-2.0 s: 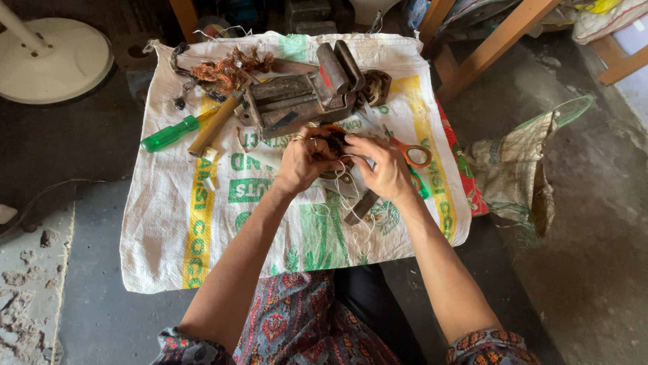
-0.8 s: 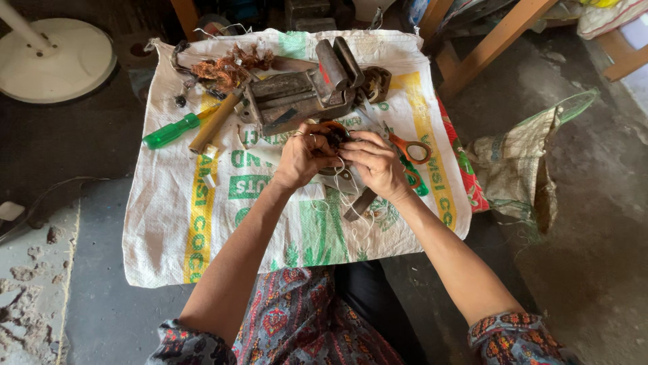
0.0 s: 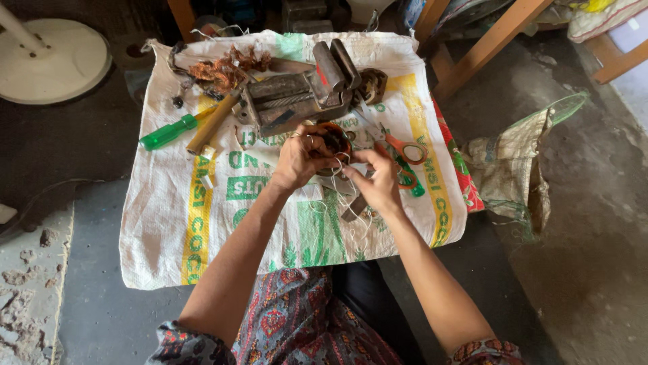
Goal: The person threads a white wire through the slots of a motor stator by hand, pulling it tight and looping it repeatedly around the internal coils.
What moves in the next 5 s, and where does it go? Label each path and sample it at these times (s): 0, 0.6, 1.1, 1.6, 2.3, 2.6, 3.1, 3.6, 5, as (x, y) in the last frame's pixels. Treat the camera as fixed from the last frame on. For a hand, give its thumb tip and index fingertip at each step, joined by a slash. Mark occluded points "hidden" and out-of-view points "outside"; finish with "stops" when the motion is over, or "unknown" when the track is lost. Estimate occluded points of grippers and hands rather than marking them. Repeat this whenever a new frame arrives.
right hand: (350, 165)/(355, 154) (348, 166)/(350, 157) (332, 170)/(344, 166) (346, 164)/(346, 160) (341, 177)/(349, 157) (345, 171)/(347, 163) (342, 172)/(343, 163) (343, 165)/(343, 174) (339, 172)/(342, 168)

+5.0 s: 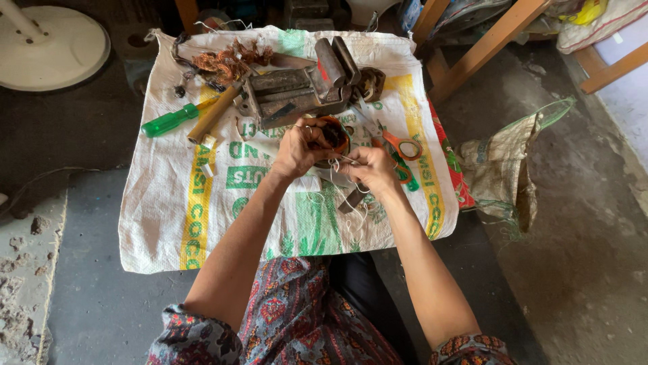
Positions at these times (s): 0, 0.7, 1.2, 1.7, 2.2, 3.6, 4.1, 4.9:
white wire: (341, 162) (361, 146) (378, 134) (443, 128) (350, 169) (347, 158) (383, 138) (348, 151)
right hand: (340, 167)/(343, 163) (409, 124)/(395, 133) (436, 119)/(415, 111) (610, 119)/(555, 128) (368, 129)/(371, 135) (351, 161)/(359, 162) (436, 125)/(439, 123) (353, 158)/(361, 149)

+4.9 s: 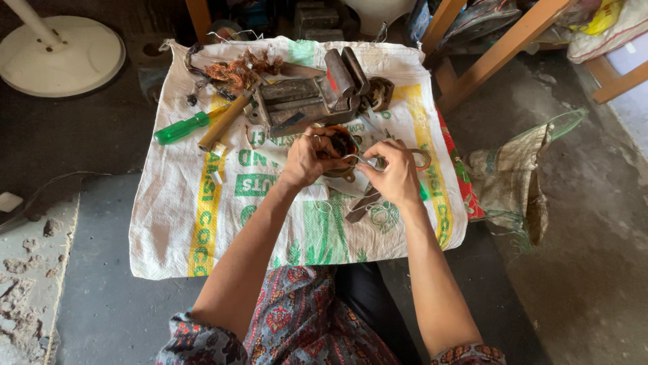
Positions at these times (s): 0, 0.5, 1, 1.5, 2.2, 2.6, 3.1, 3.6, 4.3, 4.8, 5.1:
white wire: (356, 158) (354, 158) (356, 163) (366, 168) (360, 163) (369, 163) (415, 138) (452, 148) (387, 138) (379, 170) (378, 171)
left hand: (344, 166)/(336, 156) (342, 166)/(336, 156) (341, 167)/(335, 155) (343, 165)/(331, 142) (344, 165)/(333, 144) (341, 167)/(337, 155) (343, 168)/(335, 153) (342, 166)/(334, 141) (344, 165)/(327, 136) stops
right hand: (361, 166)/(369, 157) (362, 165)/(366, 162) (366, 162)/(371, 161) (373, 160)/(372, 163) (370, 167)/(370, 166) (381, 171)/(385, 165) (516, 102)/(512, 109) (595, 153)/(583, 149) (416, 93)/(418, 92) (398, 126)/(400, 123) (395, 148)/(399, 125)

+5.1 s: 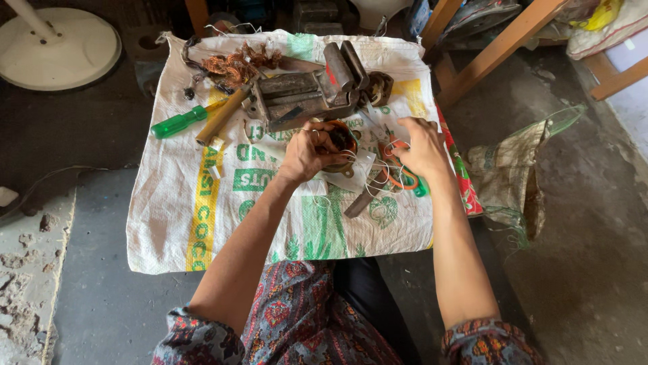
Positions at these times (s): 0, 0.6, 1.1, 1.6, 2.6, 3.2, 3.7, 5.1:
white wire: (379, 168) (374, 169) (366, 171) (411, 165) (364, 170) (366, 174) (374, 187) (365, 167)
left hand: (344, 160)/(329, 131) (345, 162)/(333, 145) (343, 160)/(330, 133) (344, 159)/(328, 129) (344, 161)/(332, 142) (346, 159)/(333, 133) (345, 159)/(330, 131) (344, 163)/(335, 146)
right hand: (396, 145)/(401, 122) (384, 167)/(387, 163) (403, 179)/(403, 180) (506, 177)/(507, 172) (385, 180)/(382, 171) (396, 203)/(382, 180) (383, 194)/(388, 177) (382, 179)/(387, 175)

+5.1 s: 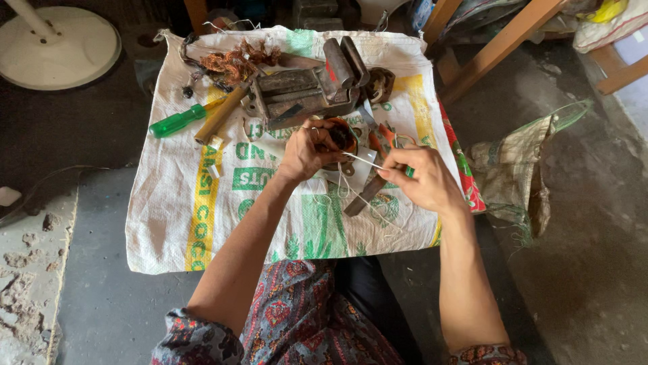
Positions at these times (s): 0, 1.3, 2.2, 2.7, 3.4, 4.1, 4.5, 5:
white wire: (364, 164) (352, 173) (351, 165) (349, 165) (355, 146) (356, 150) (361, 158) (363, 153)
right hand: (382, 176)/(386, 172) (354, 167)/(358, 161) (372, 137)/(379, 135) (350, 171)/(356, 175) (366, 154)/(360, 132) (368, 145)/(369, 145) (378, 157)/(378, 155) (385, 151)/(384, 149)

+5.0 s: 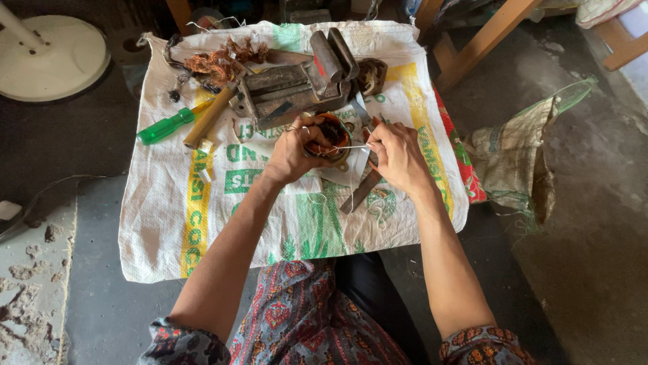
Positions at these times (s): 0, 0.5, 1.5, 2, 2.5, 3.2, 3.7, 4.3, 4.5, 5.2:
white wire: (353, 148) (355, 148) (353, 163) (347, 162) (343, 156) stops
left hand: (330, 168)/(325, 145) (336, 162)/(325, 147) (340, 157)/(330, 146) (340, 157)/(328, 147) (337, 156)/(330, 144) (343, 154)/(332, 143) (339, 156)/(325, 131) (339, 159)/(324, 126) (339, 159)/(311, 103) (341, 162)/(314, 109)
right hand: (376, 144)/(374, 142) (374, 144)/(376, 142) (370, 150)/(370, 140) (349, 147)/(342, 141) (344, 143)/(346, 135) (346, 154)/(334, 136) (344, 155)/(341, 138) (346, 147)/(340, 134) (342, 145)/(341, 140) (348, 147)/(345, 141)

